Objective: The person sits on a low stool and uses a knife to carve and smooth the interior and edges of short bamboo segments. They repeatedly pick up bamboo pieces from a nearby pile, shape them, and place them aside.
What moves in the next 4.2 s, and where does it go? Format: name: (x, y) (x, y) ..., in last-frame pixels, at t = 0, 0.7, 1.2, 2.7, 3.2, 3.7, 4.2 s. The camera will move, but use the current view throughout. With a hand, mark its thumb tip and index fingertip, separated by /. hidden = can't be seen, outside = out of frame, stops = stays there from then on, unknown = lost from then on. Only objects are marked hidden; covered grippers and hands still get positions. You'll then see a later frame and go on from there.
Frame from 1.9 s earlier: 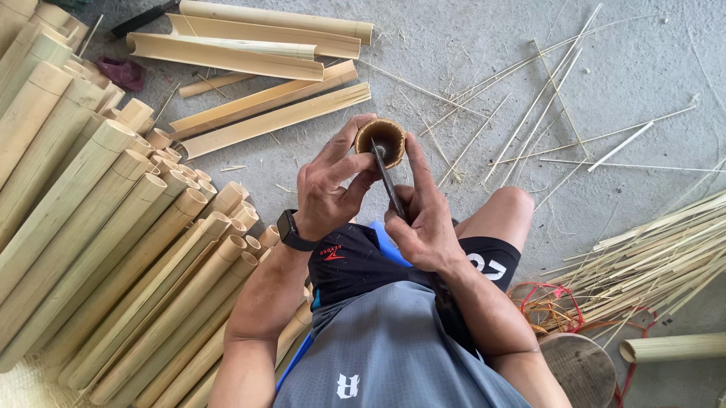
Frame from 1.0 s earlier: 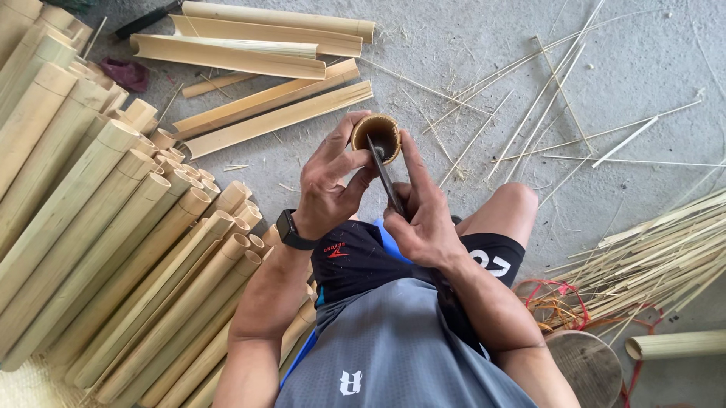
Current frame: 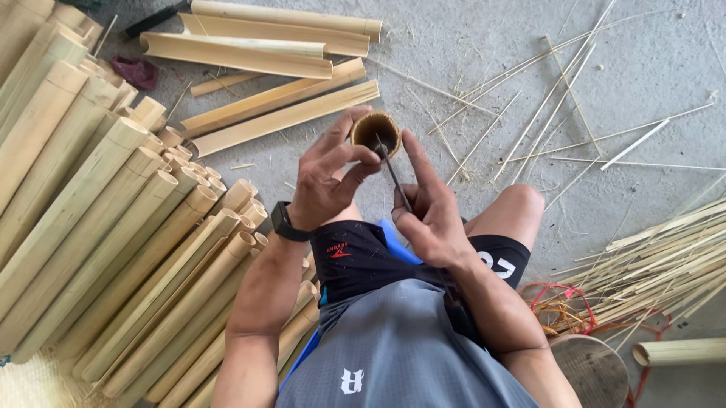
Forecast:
long dark knife: (410, 210) (412, 230) (408, 206) (406, 207) (413, 220) (412, 213) (417, 220)
bamboo segment with scored rim: (375, 136) (380, 157) (374, 136) (385, 141) (384, 146) (372, 121) (380, 125)
left hand: (379, 169)/(370, 158) (382, 183)/(376, 176) (377, 168)/(372, 158) (391, 170)/(384, 157) (391, 172)/(381, 161) (389, 153)/(364, 138) (398, 153)/(373, 142)
right hand: (404, 218)/(412, 137) (393, 225)/(410, 135) (399, 209)/(406, 133) (404, 212)/(420, 132) (406, 225)/(423, 140) (392, 179)/(398, 132) (379, 173)/(384, 173)

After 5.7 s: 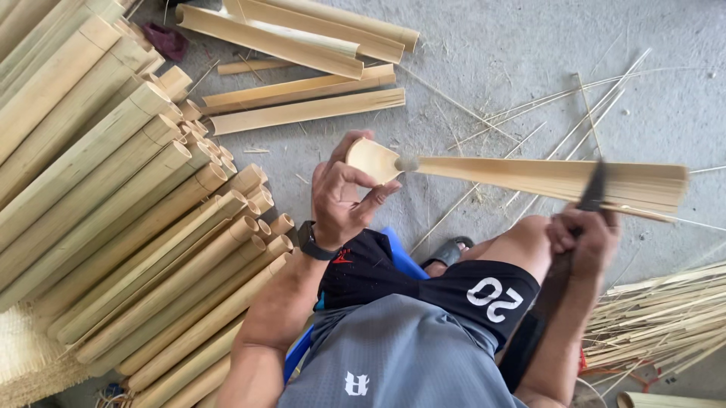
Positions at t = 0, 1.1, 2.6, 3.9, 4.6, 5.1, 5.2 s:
long dark knife: (564, 255) (488, 234) (433, 221) (437, 217) (437, 240) (434, 220) (432, 223)
bamboo segment with scored rim: (544, 178) (369, 136) (405, 152) (413, 157) (420, 170) (422, 162) (424, 162)
split bamboo half: (373, 161) (298, 67) stops
left hand: (392, 183)/(365, 171) (398, 165)/(393, 158) (420, 173)/(416, 162) (419, 174)/(417, 164) (419, 187)/(424, 177) (416, 182)/(416, 169) (418, 184)/(419, 169)
right hand: (580, 217)/(589, 202) (479, 204)/(456, 160) (424, 220)/(439, 154) (425, 212)/(442, 147) (424, 226)/(448, 150) (426, 218)/(446, 147) (426, 220)/(449, 145)

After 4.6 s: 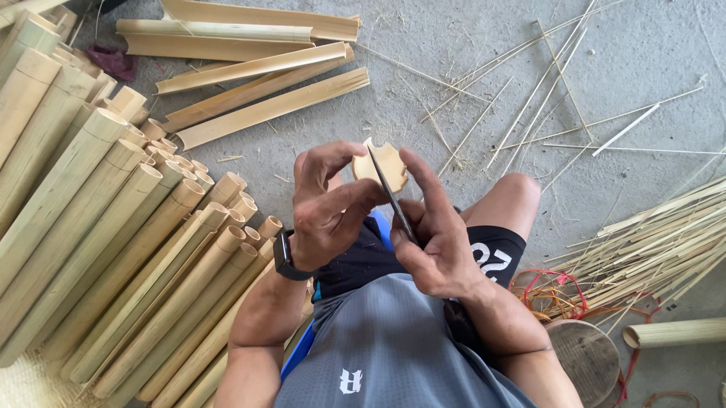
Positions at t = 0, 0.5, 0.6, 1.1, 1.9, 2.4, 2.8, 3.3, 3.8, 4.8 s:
long dark knife: (411, 235) (407, 214) (404, 217) (408, 227) (403, 217) (401, 216) (402, 211) (405, 210) (411, 229) (404, 209)
bamboo segment with scored rim: (381, 167) (384, 157) (386, 156) (386, 161) (385, 156) (383, 156) (390, 158) (393, 146) (389, 160) (389, 139)
left hand: (383, 184)/(384, 174) (382, 178)/(377, 166) (384, 179)/(380, 165) (383, 188)/(381, 173) (380, 174)/(382, 165) (380, 175)/(381, 164) (378, 171)/(374, 163) (382, 170)/(381, 164) (382, 179)/(381, 174) (380, 161)/(382, 153)
right hand: (395, 222)/(407, 140) (398, 213)/(406, 136) (399, 215)/(409, 134) (396, 223)/(410, 140) (395, 216)/(412, 137) (386, 213)/(400, 130) (390, 212)/(403, 130) (402, 211)/(418, 130) (393, 220)/(404, 124) (400, 212)/(415, 133)

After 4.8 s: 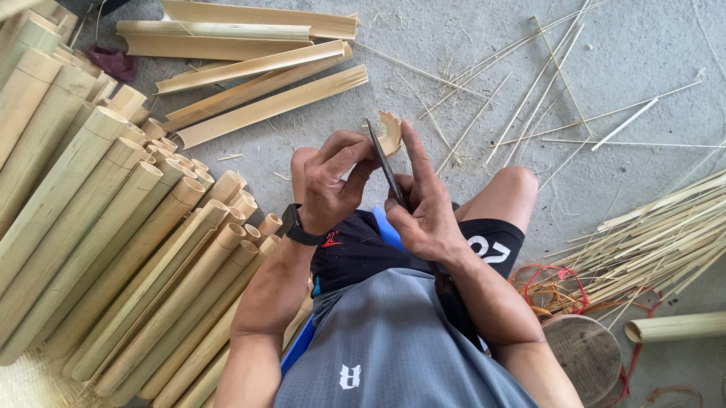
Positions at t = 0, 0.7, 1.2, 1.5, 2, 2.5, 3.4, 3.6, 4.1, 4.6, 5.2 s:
long dark knife: (404, 204) (406, 194) (403, 207) (406, 207) (404, 199) (406, 207) (415, 206) (409, 203) (436, 226) (473, 227) (467, 250)
bamboo segment with scored rim: (389, 134) (387, 116) (391, 135) (393, 135) (387, 120) (392, 134) (393, 126) (381, 113) (217, 158) (164, 114) (230, 80)
thin bamboo strip: hidden hidden hidden hidden hidden hidden hidden hidden (232, 222) (329, 158) (401, 109)
left hand: (380, 156)/(382, 148) (375, 152)/(371, 145) (388, 155)/(388, 147) (386, 159)/(388, 149) (376, 153)/(372, 150) (388, 158)/(386, 148) (390, 143)/(391, 134) (368, 148)/(359, 129) (177, 208)/(165, 220) outside/(12, 222) (488, 171)/(519, 174)
right hand: (400, 207)/(415, 128) (396, 188)/(404, 119) (401, 211)/(417, 127) (400, 210)/(417, 127) (392, 195)/(406, 115) (402, 213)/(422, 125) (409, 208)/(426, 116) (392, 178)/(402, 108) (408, 170)/(425, 123) (461, 172)/(482, 146) (432, 193)/(440, 178)

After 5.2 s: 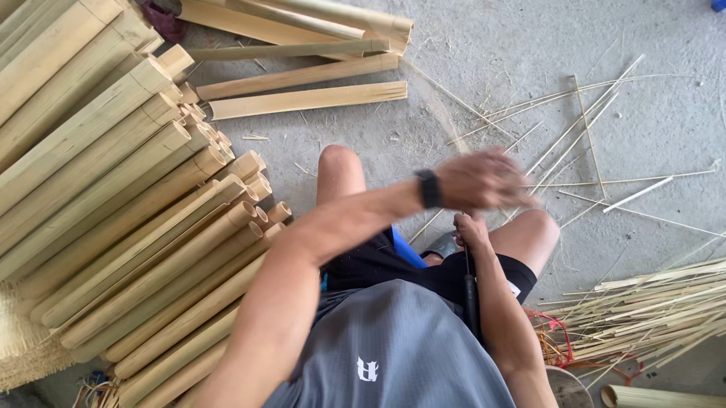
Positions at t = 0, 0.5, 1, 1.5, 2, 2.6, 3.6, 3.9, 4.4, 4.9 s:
long dark knife: (468, 272) (469, 277) (473, 277) (467, 274) (459, 270) (485, 263) (453, 232) (437, 220) (431, 233) (479, 253)
hollow bamboo tube: hidden (201, 313) (201, 306) (210, 296) (311, 73) (455, 72) (459, 63) (444, 39) (445, 25) (464, 86)
left hand: (517, 198)/(547, 206) (320, 181)/(298, 148) (328, 285)/(312, 257) (310, 242)/(308, 236) (310, 41)/outside (469, 78)/(432, 11) (474, 92)/(449, 78) (464, 88)/(441, 77) (459, 86)/(437, 76) (459, 92)/(456, 78)
right hand: (448, 210)/(456, 199) (449, 215)/(458, 203) (444, 215)/(455, 206) (444, 221)/(450, 211) (441, 217)/(447, 204) (479, 204)/(478, 167) (436, 184)/(458, 125) (421, 172)/(438, 119) (399, 149)/(399, 133) (464, 211)/(469, 156)

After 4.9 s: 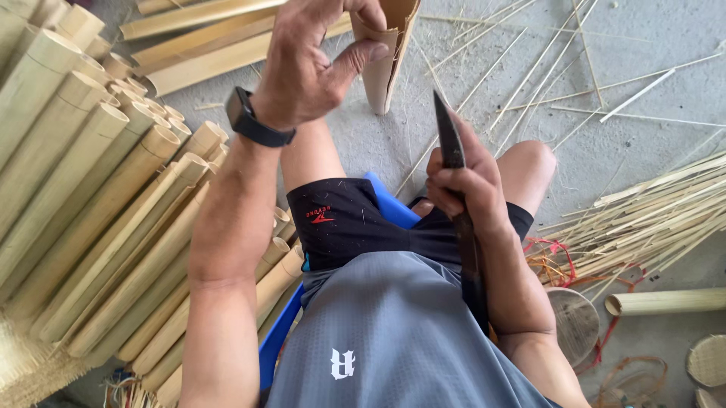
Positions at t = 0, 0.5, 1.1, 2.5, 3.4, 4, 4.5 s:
long dark knife: (465, 221) (433, 199) (440, 212) (423, 185) (428, 199) (422, 199) (435, 224)
hollow bamboo tube: (386, 40) (408, 90) (407, 102) (389, 85) (400, 104) (397, 103) (396, 124)
left hand: (403, 35)/(394, 16) (412, 130)/(406, 114) (418, 144)/(408, 124) (396, 127)/(393, 111) (405, 141)/(396, 128) (400, 140)/(389, 127) (394, 148)/(390, 141)
right hand: (442, 176)/(439, 107) (417, 187)/(455, 89) (426, 195)/(456, 86) (399, 154)/(413, 65) (412, 202)/(439, 87) (415, 197)/(442, 94) (412, 207)/(435, 90)

